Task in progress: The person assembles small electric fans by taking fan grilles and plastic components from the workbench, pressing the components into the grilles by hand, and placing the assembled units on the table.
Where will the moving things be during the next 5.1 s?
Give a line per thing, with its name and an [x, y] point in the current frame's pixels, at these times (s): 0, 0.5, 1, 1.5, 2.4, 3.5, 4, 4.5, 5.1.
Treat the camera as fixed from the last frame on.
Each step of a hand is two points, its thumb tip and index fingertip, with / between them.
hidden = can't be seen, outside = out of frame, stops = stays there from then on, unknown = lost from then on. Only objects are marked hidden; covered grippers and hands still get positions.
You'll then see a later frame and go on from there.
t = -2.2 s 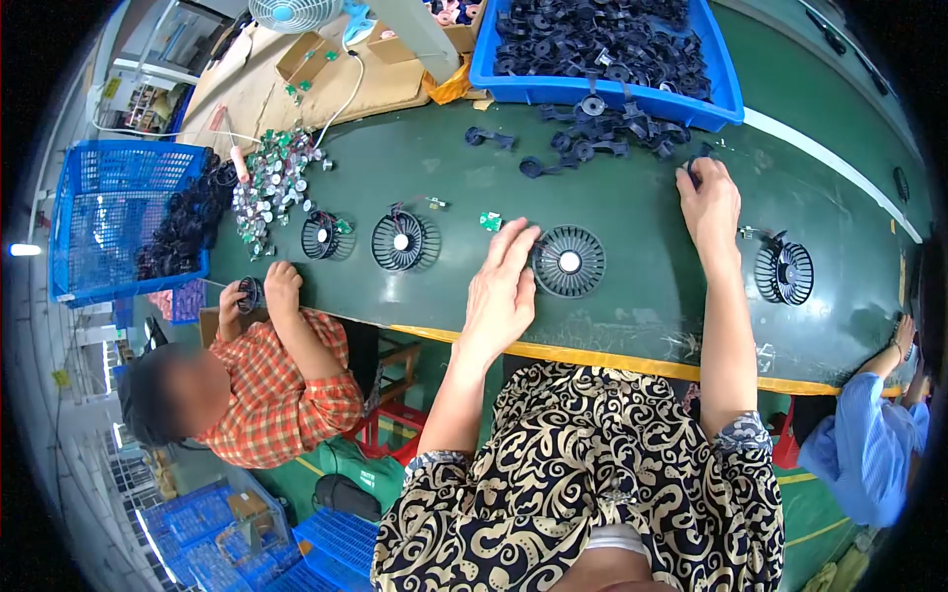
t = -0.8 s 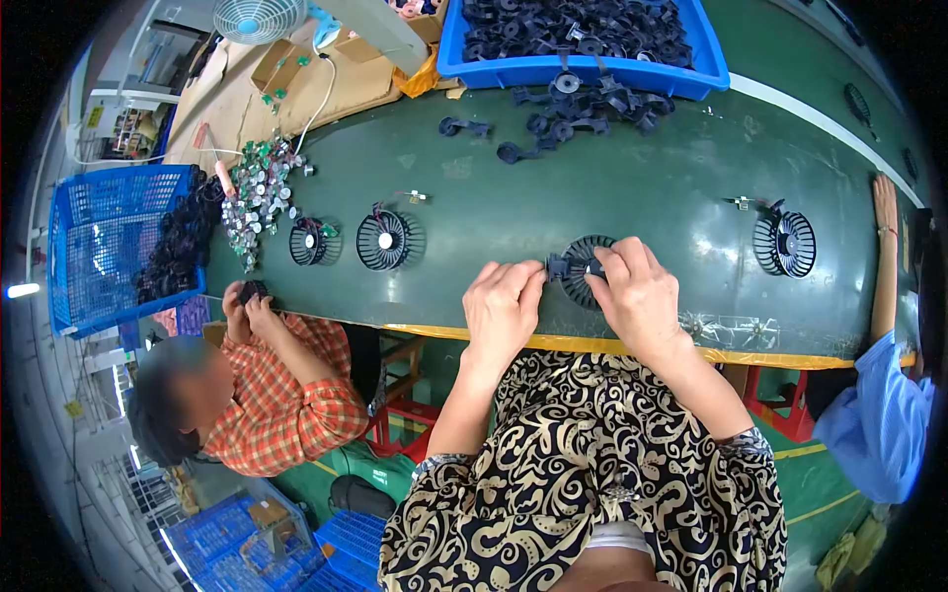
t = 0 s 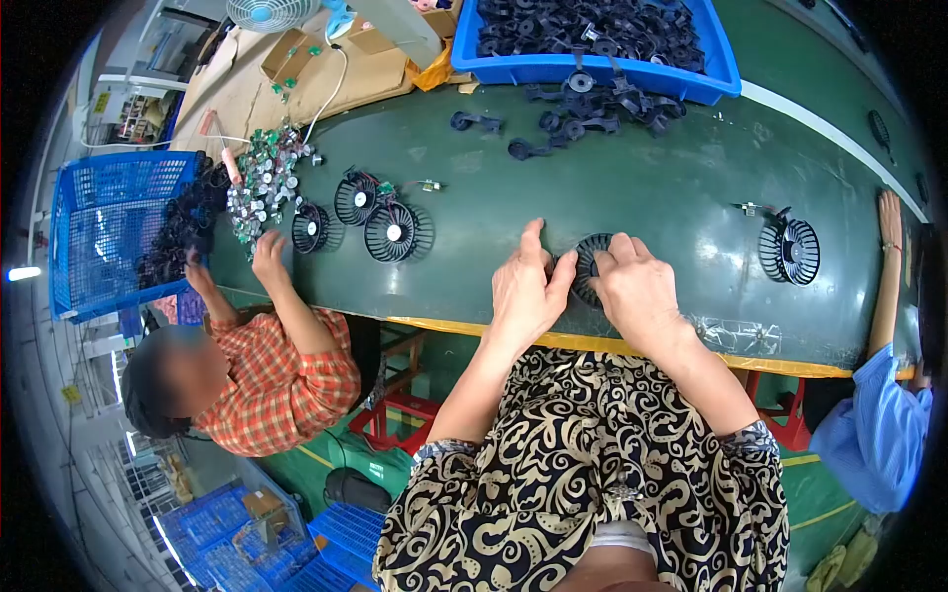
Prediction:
black round fan grille: [598, 269] [599, 269] [599, 268] [613, 272] [814, 254] stops
black round fan grille: [391, 232] [391, 232] [391, 232] [391, 232] [478, 240] [574, 268] [587, 276] [588, 277] [660, 257]
dark plastic motor cover: [579, 269] [578, 266] [576, 264] [591, 270] [801, 238] stops
dark plastic motor cover: hidden hidden hidden hidden hidden [672, 231] [568, 279] [570, 277] [642, 255]
left hand: [569, 255]/[536, 221] [579, 264]/[535, 218] [574, 259]/[537, 217] [571, 262]/[549, 229] [465, 263]/[462, 252] [521, 269]/[516, 264] [531, 278]/[530, 278] [558, 269]/[531, 238] [432, 237]/[410, 219]
right hand: [611, 281]/[609, 270] [608, 277]/[609, 270] [596, 283]/[607, 267] [601, 317]/[600, 287] [700, 143]/[701, 123] [676, 247]/[689, 223] [587, 296]/[591, 266] [598, 289]/[596, 276] [647, 306]/[648, 283]

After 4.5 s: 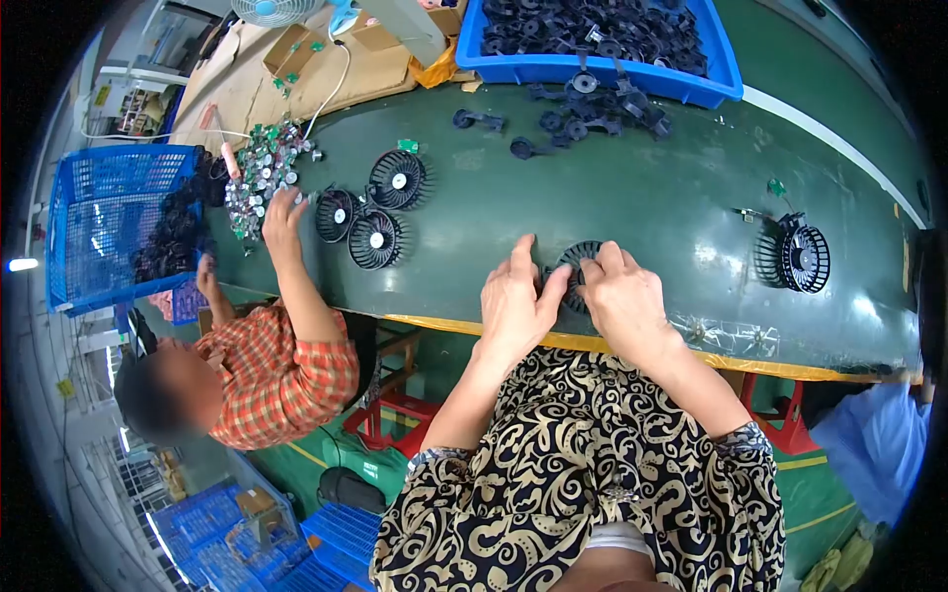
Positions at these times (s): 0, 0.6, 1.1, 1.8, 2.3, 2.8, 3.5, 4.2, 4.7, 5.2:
black round fan grille: [588, 277] [660, 258] [825, 252] [827, 256] [827, 256] [827, 256] [827, 256] hidden hidden hidden
black round fan grille: [375, 238] [375, 238] [411, 236] [542, 256] [545, 256] [546, 256] [556, 265] [550, 260] [550, 260] [561, 265]
dark plastic motor cover: [570, 277] [643, 256] [822, 240] [825, 243] [825, 243] [825, 243] [825, 243] hidden hidden hidden
dark plastic motor cover: hidden hidden hidden hidden [666, 210] [668, 213] [591, 246] [536, 264] [534, 264] [543, 271]
left hand: [558, 269]/[531, 237] [432, 235]/[410, 215] [404, 262]/[398, 255] [523, 300]/[506, 241] [500, 271]/[492, 244] [501, 279]/[501, 247] [511, 273]/[516, 269] [501, 268]/[496, 266] [503, 281]/[501, 277] [509, 276]/[511, 276]
right hand: [598, 289]/[596, 276] [648, 307]/[648, 284] [803, 262]/[815, 257] [640, 122]/[646, 99] [679, 225]/[670, 208] [663, 228]/[671, 208] [596, 262]/[607, 235] [559, 271]/[567, 247] [561, 272]/[568, 249] [566, 281]/[563, 253]

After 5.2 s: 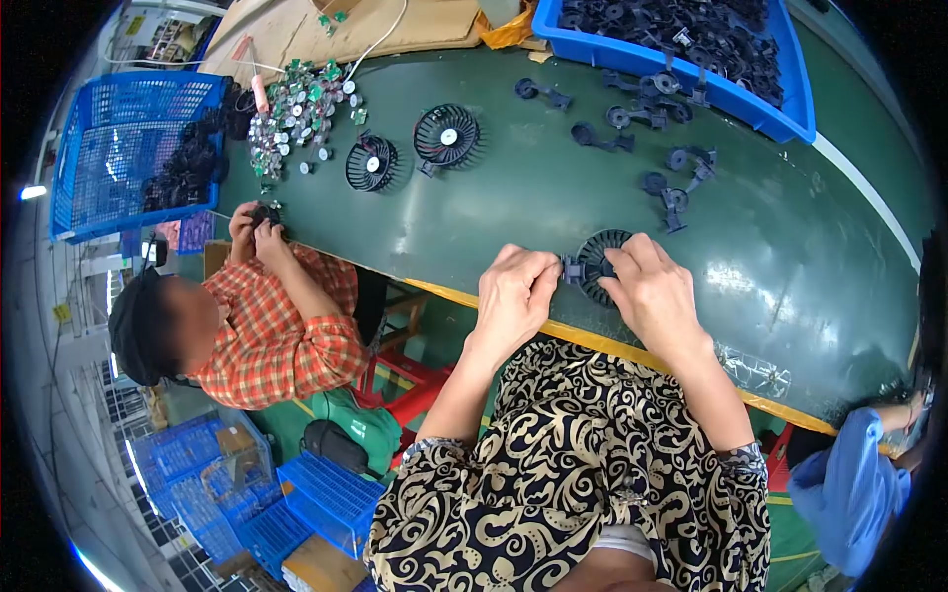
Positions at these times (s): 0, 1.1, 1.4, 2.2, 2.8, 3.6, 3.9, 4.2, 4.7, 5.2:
black round fan grille: [447, 136] [447, 136] [459, 150] [592, 245] [619, 264] [625, 271] [628, 274] [628, 272] [625, 266] [635, 265]
black round fan grille: [609, 266] [653, 283] [800, 295] stops
dark plastic motor cover: [590, 269] [637, 276] [790, 277] [798, 284] stops
dark plastic motor cover: [664, 198] [664, 198] [664, 198] [703, 272] [713, 284] [619, 265] [622, 273] [616, 274] stops
left hand: [554, 267]/[555, 267] [565, 232]/[553, 205] [497, 188]/[482, 161] [551, 276]/[561, 213] [577, 288]/[587, 234] [597, 303]/[616, 223] [573, 282]/[604, 232] [575, 260]/[585, 249] [578, 294]/[571, 290] [576, 269]/[576, 268]
right hand: [609, 284]/[614, 255] [634, 322]/[657, 276] [761, 299]/[782, 283] [691, 281]/[703, 247] [720, 290]/[731, 269] [630, 277]/[645, 255] [633, 282]/[647, 260] [631, 278]/[648, 258] [630, 277]/[646, 254] [633, 283]/[640, 259]

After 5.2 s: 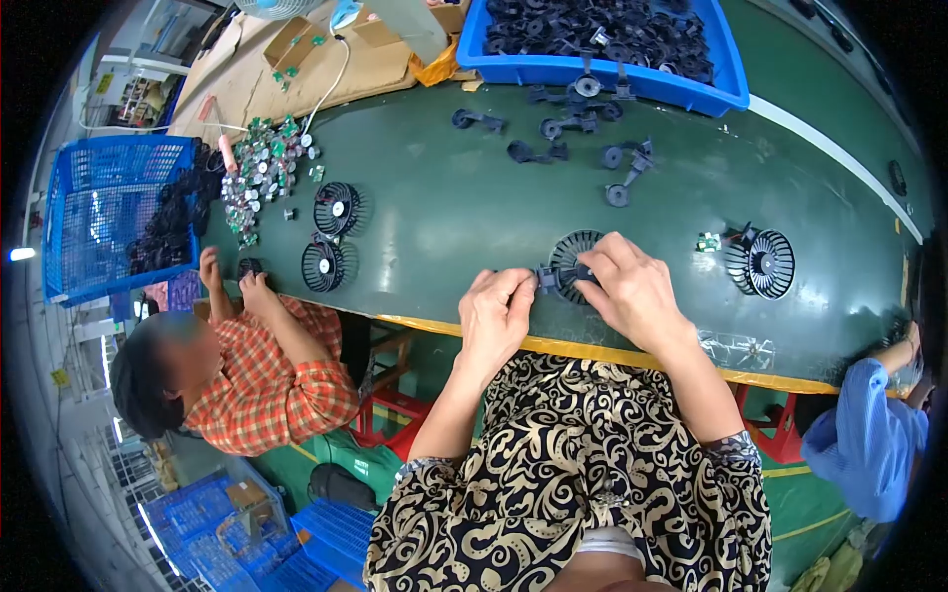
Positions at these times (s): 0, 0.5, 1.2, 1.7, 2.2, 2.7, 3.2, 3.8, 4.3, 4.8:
black round fan grille: [584, 266] [581, 267] [584, 271] [776, 253] [777, 267] stops
black round fan grille: [324, 265] [324, 265] [324, 265] [379, 260] [539, 257] [538, 261] [551, 264] [582, 271] stops
dark plastic motor cover: [564, 275] [564, 272] [569, 272] [763, 243] [770, 251] stops
dark plastic motor cover: [625, 184] [625, 184] [625, 184] [625, 184] [625, 184] [653, 186] [641, 241] [564, 269] [563, 274] [567, 267]
left hand: [528, 281]/[528, 280] [542, 263]/[522, 255] [553, 262]/[530, 234] [372, 274]/[351, 261] [552, 322]/[549, 286] [504, 284]/[490, 256] [510, 275]/[500, 273] [538, 283]/[532, 281] [528, 276]/[526, 272] [551, 259]/[528, 231]
right hand: [585, 284]/[587, 260] [589, 280]/[587, 263] [564, 299]/[572, 261] [746, 281]/[755, 267] [659, 228]/[680, 222] [645, 207]/[648, 196] [648, 258]/[659, 232] [586, 284]/[592, 257] [586, 289]/[588, 263] [582, 278]/[587, 266]

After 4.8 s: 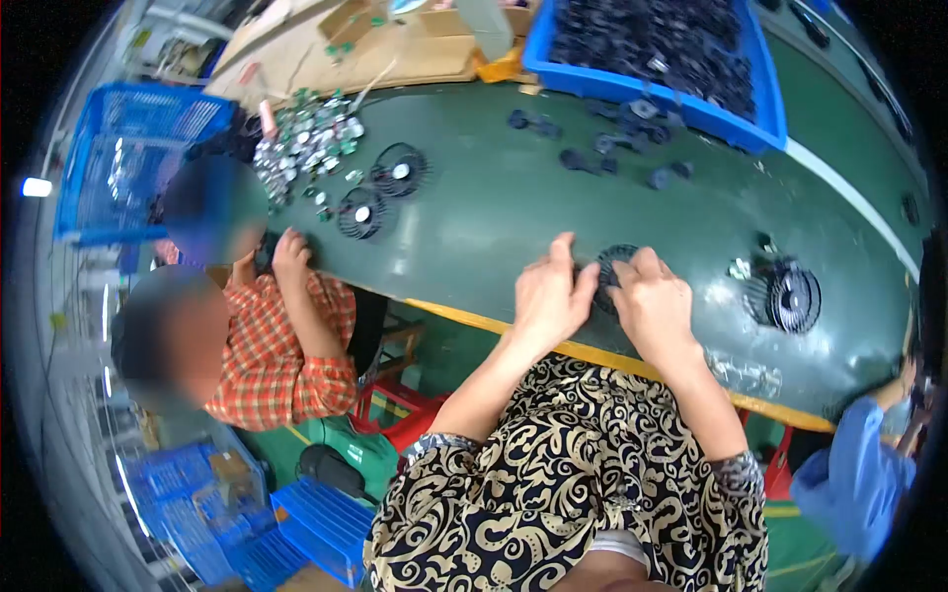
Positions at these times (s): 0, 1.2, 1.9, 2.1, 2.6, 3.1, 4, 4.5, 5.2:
black round fan grille: [398, 170] [591, 265] [596, 274] [604, 280] [628, 300] [625, 297] [624, 296] [851, 300] [840, 294]
black round fan grille: [622, 280] [831, 294] [833, 298] [833, 298] [833, 298] [833, 298] [833, 298] [833, 298] hidden
black round fan grille: [361, 213] [361, 213] [361, 213] [361, 213] [361, 213] [361, 213] [361, 213] [368, 214] [496, 234]
black round fan grille: hidden hidden [265, 242] [265, 242] [265, 242] [265, 242] [265, 242] [361, 212] [487, 227]
dark plastic motor cover: [606, 275] [822, 280] [830, 284] [830, 284] [830, 284] [830, 284] [830, 284] hidden hidden
dark plastic motor cover: [670, 175] [670, 175] [668, 182] [673, 232] [687, 257] [605, 295] [614, 288] [844, 290] [835, 278]
left hand: [591, 266]/[571, 237] [608, 328]/[606, 287] [548, 278]/[544, 263] [555, 281]/[551, 274] [576, 293]/[574, 285] [571, 291]/[571, 289] [592, 284]/[577, 259] [336, 195]/[302, 197] [466, 257]/[447, 234]
right hand: [617, 288]/[623, 277] [812, 305]/[823, 299] [655, 203]/[662, 189] [674, 255]/[668, 239] [686, 274]/[697, 251] [623, 315]/[627, 285] [599, 334]/[614, 296] [826, 309]/[835, 304] [609, 193]/[604, 166]

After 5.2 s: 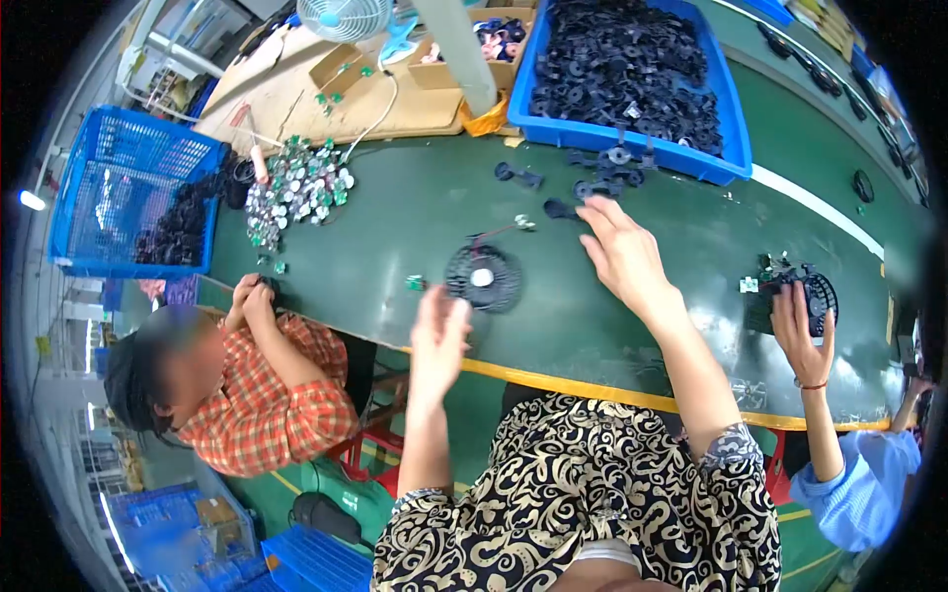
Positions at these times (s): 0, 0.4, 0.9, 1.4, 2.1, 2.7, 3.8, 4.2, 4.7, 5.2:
black round fan grille: [486, 281] [509, 284] [516, 277] [516, 277] [516, 277] [516, 277] [516, 277] [585, 310] [592, 319] [595, 322]
black round fan grille: [481, 275] [504, 280] [565, 297] [647, 342] [637, 343] [632, 344] [740, 312] [752, 311] stops
dark plastic motor cover: [567, 210] [595, 253] [707, 306] [705, 312] [617, 335] [613, 343] [730, 305] [745, 300] stops
dark plastic motor cover: [597, 189] [597, 189] [597, 189] [597, 189] [597, 189] [597, 189] [597, 189] [593, 192] [665, 311] [682, 324]
left hand: [460, 304]/[441, 283] [500, 332]/[497, 293] [568, 339]/[571, 328] [603, 363]/[631, 314] [594, 340]/[594, 323] [588, 339]/[585, 337] [541, 312]/[484, 255] [576, 349]/[555, 290] [546, 332]/[539, 299] [548, 324]/[546, 320]
right hand: [590, 238]/[585, 212] [608, 266]/[602, 230] [717, 310]/[726, 291] [707, 324]/[721, 306] [633, 350]/[647, 326] [631, 357]/[638, 333] [717, 326]/[738, 306] [613, 213]/[602, 190] [652, 320]/[658, 283] [691, 337]/[697, 315]

